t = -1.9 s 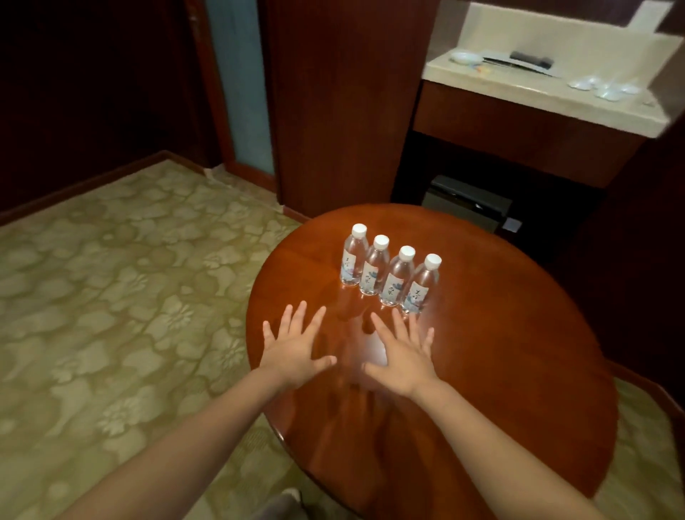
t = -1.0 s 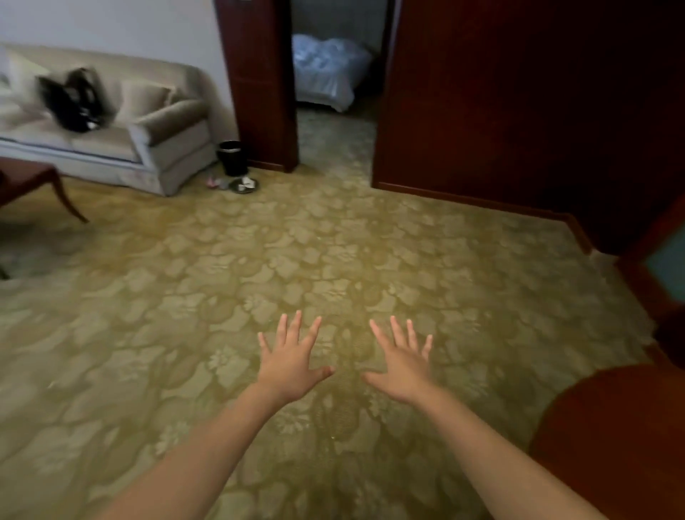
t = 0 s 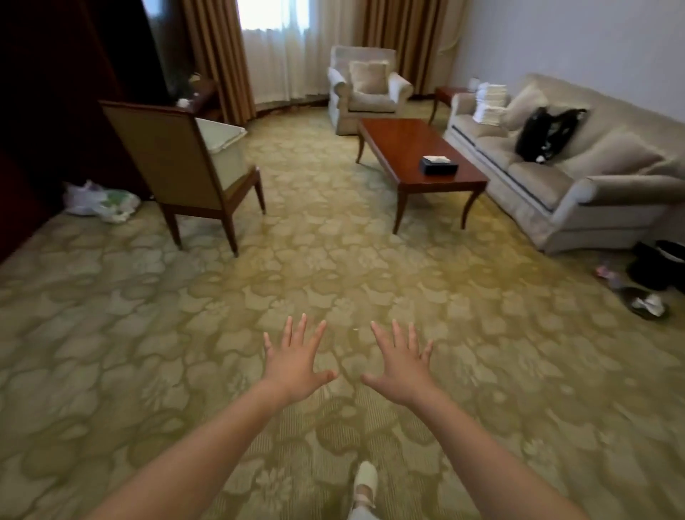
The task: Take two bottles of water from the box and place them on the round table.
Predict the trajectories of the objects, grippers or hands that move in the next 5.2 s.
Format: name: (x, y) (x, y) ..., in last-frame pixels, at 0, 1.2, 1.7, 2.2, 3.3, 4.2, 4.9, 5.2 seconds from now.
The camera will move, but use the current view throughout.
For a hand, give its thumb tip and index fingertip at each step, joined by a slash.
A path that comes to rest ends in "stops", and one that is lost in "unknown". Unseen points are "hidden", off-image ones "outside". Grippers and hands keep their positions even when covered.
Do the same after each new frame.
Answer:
left hand: (339, 367)/(322, 316) (272, 172)/(258, 153) (273, 137)/(258, 124) (260, 122)/(244, 112) (225, 113)/(207, 111) (214, 120)/(201, 125) (217, 136)/(214, 145) (221, 148)/(222, 157)
right hand: (358, 370)/(374, 317) (287, 173)/(291, 152) (281, 135)/(281, 118) (267, 117)/(261, 102) (223, 104)/(207, 96) (211, 112)/(193, 111) (208, 131)/(194, 137) (207, 140)/(193, 148)

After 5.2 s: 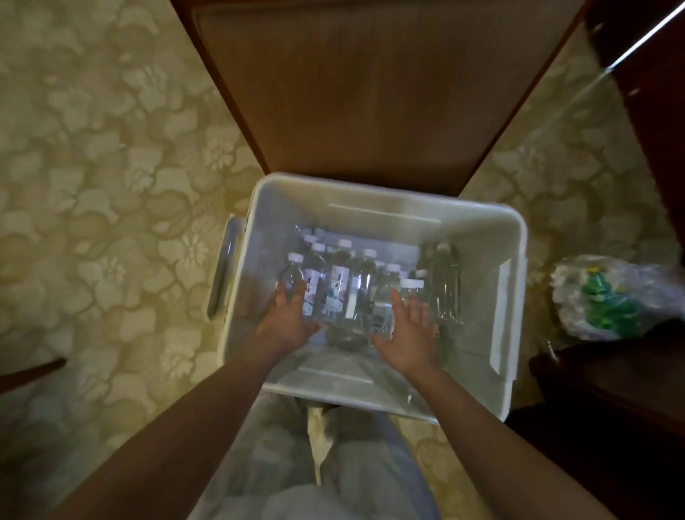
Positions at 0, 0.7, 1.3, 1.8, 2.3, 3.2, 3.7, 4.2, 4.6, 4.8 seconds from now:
water bottle with colorful floral label: (290, 280) (299, 277) (321, 291) (336, 309) (296, 317) outside outside outside outside outside
water bottle with pale blue calligraphy label: (408, 299) (403, 312) (388, 320) (380, 316) (344, 317) outside outside outside outside outside
left hand: (320, 323)/(301, 277) (315, 318)/(299, 276) (313, 305)/(308, 274) (345, 301)/(324, 273) (301, 308)/(289, 287) outside unknown
right hand: (371, 333)/(396, 287) (392, 325)/(424, 300) (377, 323)/(398, 290) (368, 317)/(396, 287) (334, 323)/(355, 272) outside outside outside outside outside

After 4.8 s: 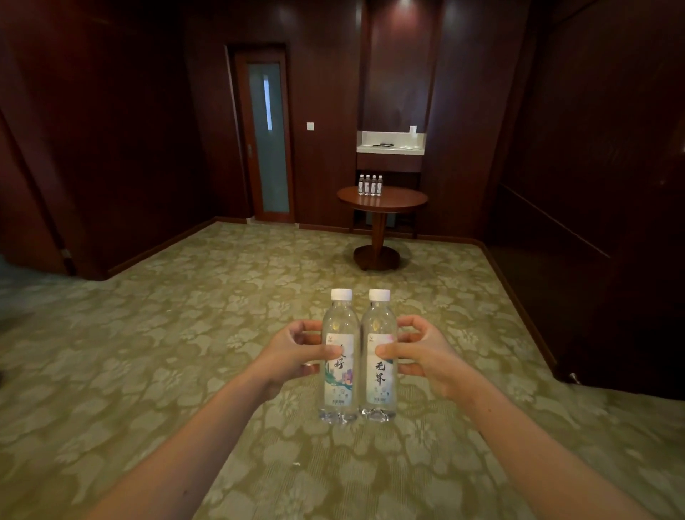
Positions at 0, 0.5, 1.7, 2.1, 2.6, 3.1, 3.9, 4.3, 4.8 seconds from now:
water bottle with colorful floral label: (339, 358) (347, 259) (393, 195) (401, 186) (405, 179) (410, 168) (402, 168) (399, 173) (396, 179)
water bottle with pale blue calligraphy label: (379, 357) (370, 260) (405, 196) (411, 186) (414, 179) (418, 168) (409, 167) (405, 173) (401, 179)
left hand: (340, 354)/(329, 332) (347, 256)/(342, 246) (393, 193)/(389, 190) (401, 184)/(398, 181) (405, 178)/(402, 176) (411, 167)/(408, 165) (402, 168)/(400, 167) (398, 174)/(396, 172) (395, 181)/(393, 178)
right hand: (376, 356)/(386, 329) (368, 259)/(379, 249) (404, 196)/(408, 192) (411, 186)/(415, 183) (414, 179)/(417, 177) (418, 168)/(420, 166) (408, 169)/(410, 167) (405, 175)/(406, 173) (401, 182)/(403, 179)

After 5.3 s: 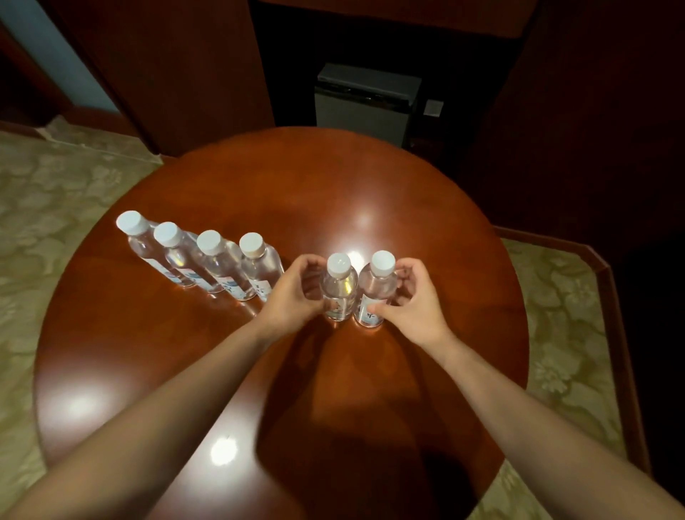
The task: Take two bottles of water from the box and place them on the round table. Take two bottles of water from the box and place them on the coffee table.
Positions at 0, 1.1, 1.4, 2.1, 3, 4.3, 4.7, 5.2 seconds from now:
water bottle with colorful floral label: (338, 289) (329, 288) (304, 277) (301, 279) (295, 287) (295, 287) hidden hidden
water bottle with pale blue calligraphy label: (375, 292) (363, 296) (336, 283) (334, 283) (333, 290) (333, 290) hidden hidden
left hand: (332, 308)/(327, 266) (330, 272)/(330, 246) (304, 260)/(305, 231) (298, 261)/(302, 229) (285, 389)/(265, 317) outside unknown
right hand: (374, 313)/(392, 271) (367, 285)/(367, 264) (337, 274)/(335, 255) (337, 269)/(335, 251) (306, 394)/(324, 311) outside outside unknown

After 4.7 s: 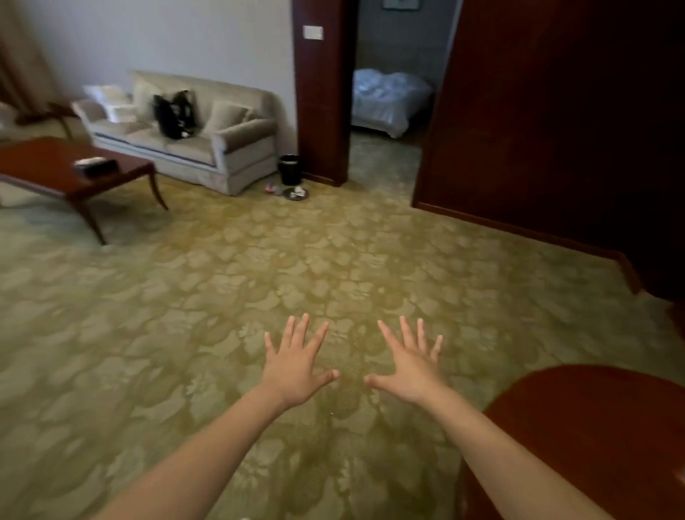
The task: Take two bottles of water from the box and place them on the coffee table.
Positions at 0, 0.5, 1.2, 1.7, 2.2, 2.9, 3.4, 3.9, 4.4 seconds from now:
left hand: (340, 368)/(325, 318) (140, 297)/(116, 262) outside outside outside outside outside outside outside
right hand: (360, 374)/(379, 315) (171, 294)/(186, 244) (16, 259)/(10, 217) outside outside outside outside outside outside

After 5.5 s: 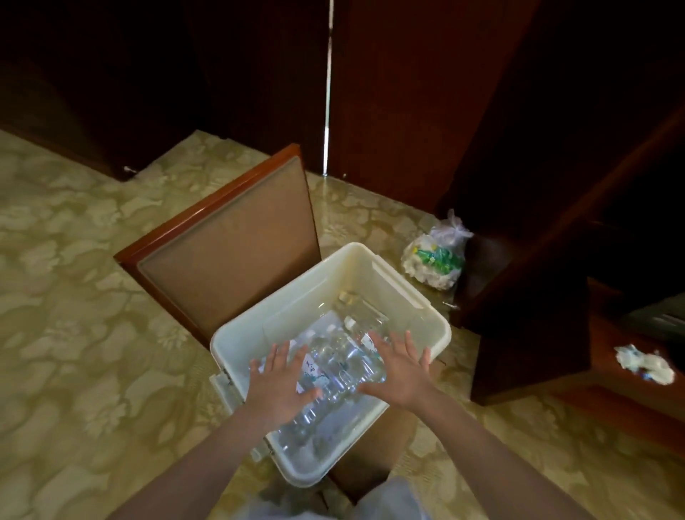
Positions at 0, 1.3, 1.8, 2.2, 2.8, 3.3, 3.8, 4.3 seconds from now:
water bottle with colorful floral label: (315, 372) (315, 372) (315, 372) (317, 375) (322, 376) (309, 374) (283, 433) outside
clear water bottle with white cap: (334, 365) (334, 365) (334, 365) (336, 366) (343, 368) (329, 354) (304, 392) outside
left hand: (320, 383)/(303, 340) (307, 355)/(279, 335) (315, 361)/(284, 338) (324, 366)/(288, 340) (329, 369)/(298, 341) (309, 356)/(284, 351) (275, 412)/(243, 412) outside
right hand: (357, 381)/(370, 324) (327, 348)/(309, 321) (321, 355)/(303, 332) (329, 363)/(317, 330) (333, 365)/(328, 341) (313, 342)/(305, 328) (269, 384)/(265, 394) outside

